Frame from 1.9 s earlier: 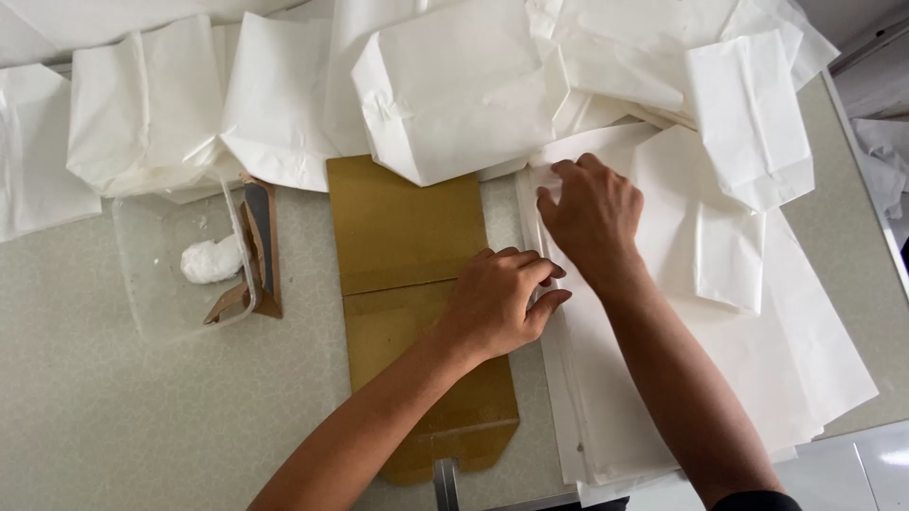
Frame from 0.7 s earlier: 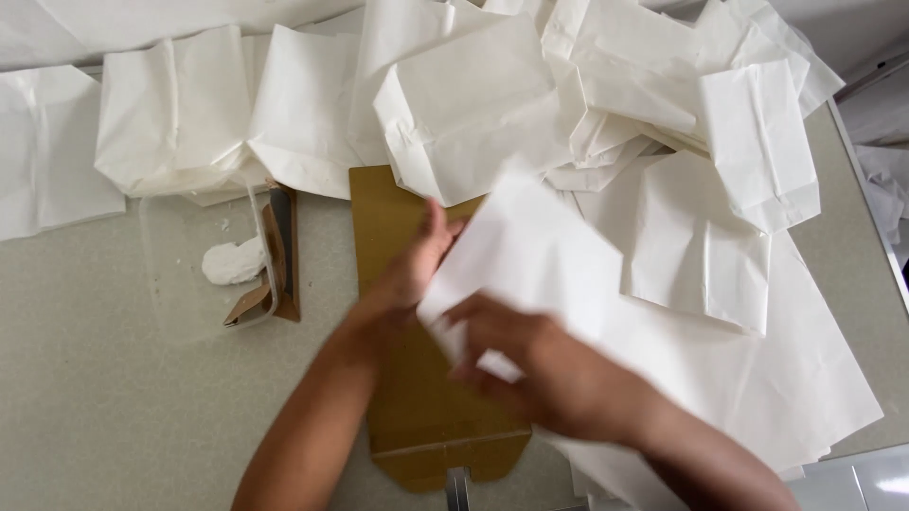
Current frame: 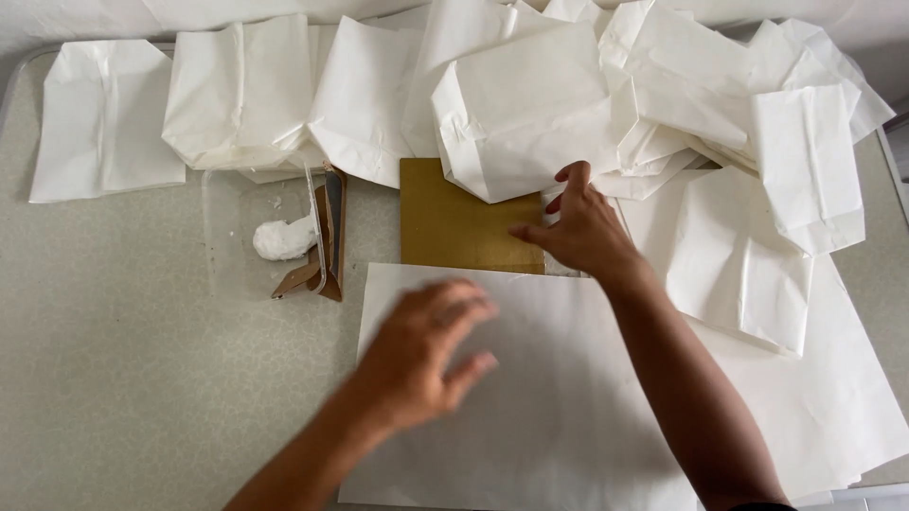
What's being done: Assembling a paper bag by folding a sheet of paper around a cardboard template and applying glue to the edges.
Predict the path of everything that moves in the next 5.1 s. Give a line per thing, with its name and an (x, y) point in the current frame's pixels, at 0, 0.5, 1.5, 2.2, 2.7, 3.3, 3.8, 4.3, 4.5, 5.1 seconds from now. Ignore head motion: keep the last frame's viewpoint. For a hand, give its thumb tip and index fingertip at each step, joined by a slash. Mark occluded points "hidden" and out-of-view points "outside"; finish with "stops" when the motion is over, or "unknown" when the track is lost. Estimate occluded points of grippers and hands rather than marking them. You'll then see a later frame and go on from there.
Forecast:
brown cardboard template: (469, 234) (455, 201) (579, 86) (532, 221) (517, 258) (512, 265) (499, 263) (493, 262) stops
white paper sheet: (518, 390) (513, 363) (523, 362) (501, 351) (494, 363) stops
white paper bag: (525, 111) (491, 89) hidden hidden (576, 88) stops
left hand: (484, 358)/(488, 306) (530, 369)/(533, 314) (519, 376)/(517, 309) (428, 286)/(448, 261) (423, 303)/(433, 260) (409, 263)/(414, 248) (404, 267)/(413, 266) (400, 270)/(409, 268) (401, 274)/(410, 267) (475, 258)/(471, 270)
right hand: (519, 232)/(560, 182) (525, 200)/(563, 144) outside (613, 138)/(639, 130) (573, 171)/(584, 153) (559, 196)/(572, 163) (551, 193)/(565, 166) (541, 189)/(558, 163) (544, 190)/(560, 168) (556, 188)/(562, 192)

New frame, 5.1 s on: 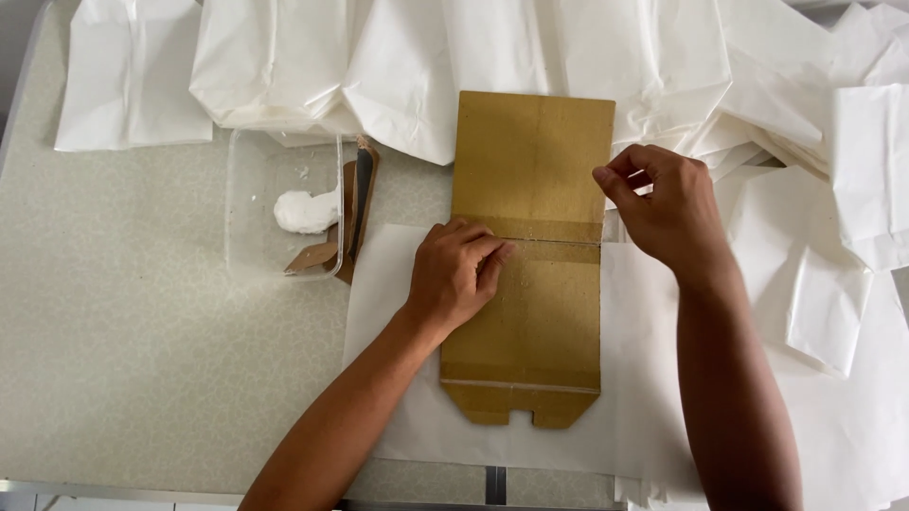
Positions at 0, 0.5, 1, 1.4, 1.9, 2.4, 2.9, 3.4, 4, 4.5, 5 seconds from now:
brown cardboard template: (527, 255) (527, 255) (527, 255) (527, 255) (518, 247) (520, 246) (517, 232) stops
small cardboard glue spreader: (311, 257) (311, 257) (311, 257) (311, 257) (311, 257) (311, 257) (311, 257) (311, 257) (267, 201) (279, 207) (260, 179)
left hand: (508, 245)/(502, 257) (514, 260)/(508, 240) (527, 281)/(513, 236) (522, 280)/(524, 273) (532, 292)/(527, 275) (533, 296)/(531, 282) (527, 303)/(528, 281) (542, 282)/(530, 270) (522, 317)/(506, 292) (521, 307)/(517, 289) (507, 294)/(513, 287)
right hand: (603, 176)/(609, 181) (615, 270)/(624, 243) (583, 249)/(571, 254) (570, 246)/(545, 233) (582, 194)/(612, 164) (586, 185)/(606, 165) (583, 186)/(616, 152) (363, 254)/(361, 233) (286, 184)/(287, 191) (292, 193)/(286, 189) (284, 176)/(277, 170)

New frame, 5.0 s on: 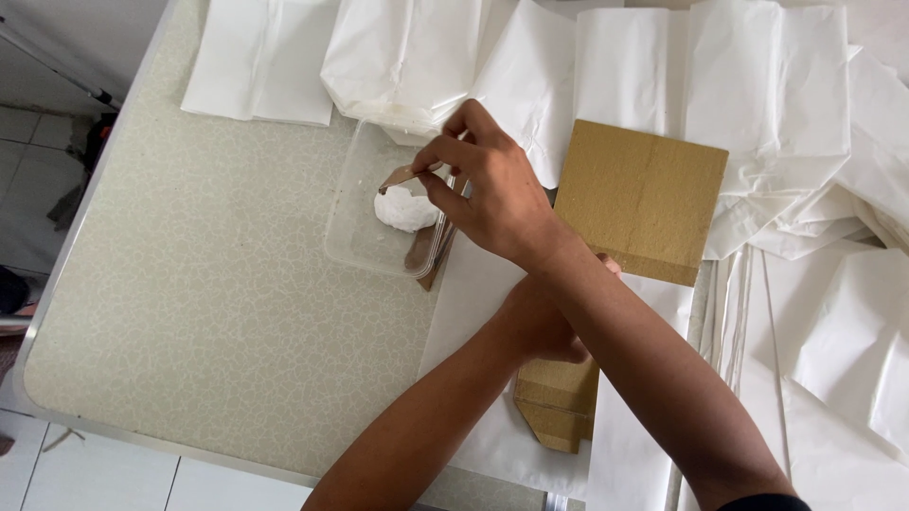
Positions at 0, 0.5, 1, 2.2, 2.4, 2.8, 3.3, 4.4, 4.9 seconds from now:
small cardboard glue spreader: (405, 176) (569, 204) (675, 208) (685, 264) (664, 288) (651, 298) (650, 299) (642, 287) (647, 284)
left hand: (596, 326)/(602, 320) (609, 338)/(618, 317) (615, 332)/(618, 315) (615, 331)/(608, 317) (617, 332)/(604, 319) (624, 332)/(601, 326) (622, 331)/(596, 331) (626, 340)/(600, 334) (621, 341)/(599, 335)
right hand: (424, 176)/(420, 170) (606, 225)/(601, 189) (680, 235)/(685, 224) (713, 267)/(698, 241) (685, 280)/(674, 265) (670, 292)/(651, 269) (638, 295)/(648, 282) (621, 289)/(641, 276) (625, 285)/(645, 274)

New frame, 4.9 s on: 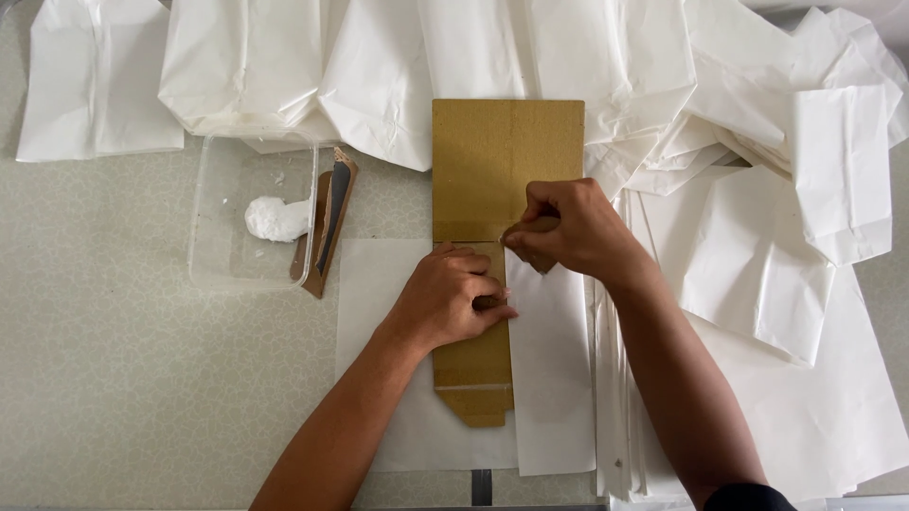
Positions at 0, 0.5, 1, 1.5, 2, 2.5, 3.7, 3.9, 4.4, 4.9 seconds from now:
small cardboard glue spreader: (530, 247) (542, 263) (538, 275) (464, 214) (246, 218) (252, 209) (525, 274) (526, 283) (522, 309) (526, 289)
left hand: (516, 307)/(496, 306) (517, 305)/(494, 307) (518, 305)/(496, 304) (515, 309)/(491, 304) (516, 295)/(505, 282) (516, 311)/(500, 302) (487, 269)/(490, 253) (481, 271)/(501, 258) (480, 270)/(505, 247) (483, 268)/(505, 239)
right hand: (509, 252)/(526, 237) (523, 273)/(534, 260) (524, 275)/(526, 262) (466, 193)/(462, 181) (269, 201)/(246, 214) (283, 200)/(262, 198) (519, 278)/(516, 270) (507, 306)/(512, 274) (525, 320)/(510, 309) (548, 288)/(523, 282)

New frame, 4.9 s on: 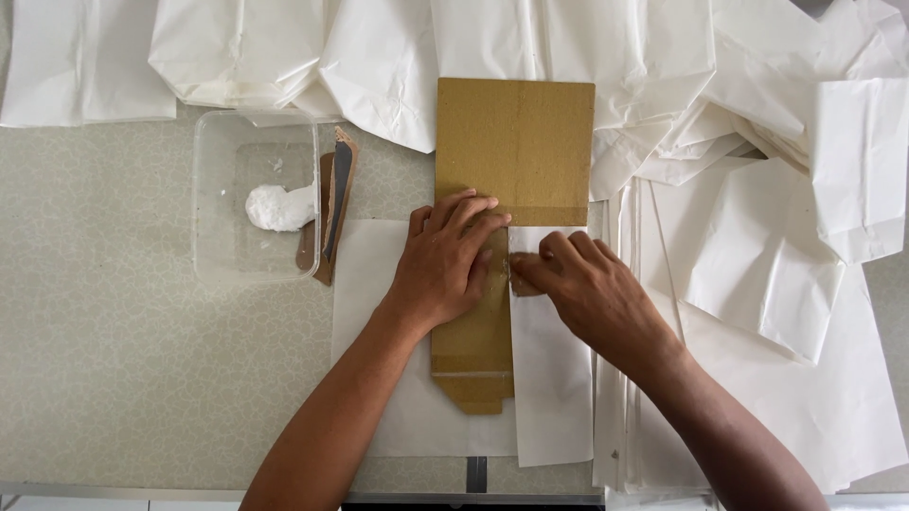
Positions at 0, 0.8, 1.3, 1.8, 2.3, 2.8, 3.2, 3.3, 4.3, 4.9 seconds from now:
small cardboard glue spreader: (528, 275) (524, 249) (515, 318) (524, 263) (525, 337) (525, 252) (527, 324) (529, 337) (529, 336) (511, 345)
left hand: (485, 253)/(509, 224) (483, 252)/(503, 218) (485, 253)/(504, 216) (483, 254)/(504, 217) (483, 254)/(503, 214) (482, 256)/(498, 194) (482, 255)/(498, 194) (482, 256)/(497, 194) (483, 256)/(500, 195) (495, 277)/(502, 196)
right hand: (551, 276)/(525, 269) (544, 252)/(516, 240) (531, 312)/(508, 309) (545, 261)/(522, 255) (545, 332)/(521, 324) (550, 247)/(525, 244) (550, 318)/(532, 318) (550, 331)/(533, 329) (545, 331)/(527, 327) (516, 348)/(493, 337)

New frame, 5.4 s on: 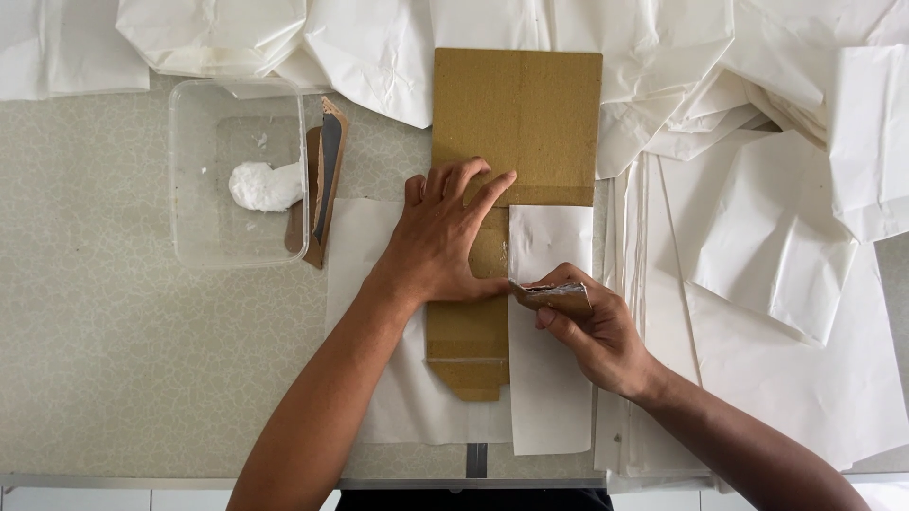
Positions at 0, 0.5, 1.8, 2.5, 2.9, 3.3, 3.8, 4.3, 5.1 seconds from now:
small cardboard glue spreader: (554, 297) (527, 300) (477, 244) (231, 165) (345, 144) (551, 288) (535, 291) (532, 340) (524, 321)
left hand: (508, 291)/(510, 177) (491, 265)/(513, 182) (480, 265)/(494, 176) (487, 245)/(469, 220) (493, 264)/(489, 198) (490, 266)/(497, 180) stops
right hand: (541, 308)/(524, 313) (550, 290)/(519, 283) (482, 253)/(483, 228) (259, 172)/(252, 168) (385, 162)/(346, 142) (553, 280)/(563, 282) (539, 284)/(524, 273) (540, 328)/(518, 322) (541, 316)/(511, 302)

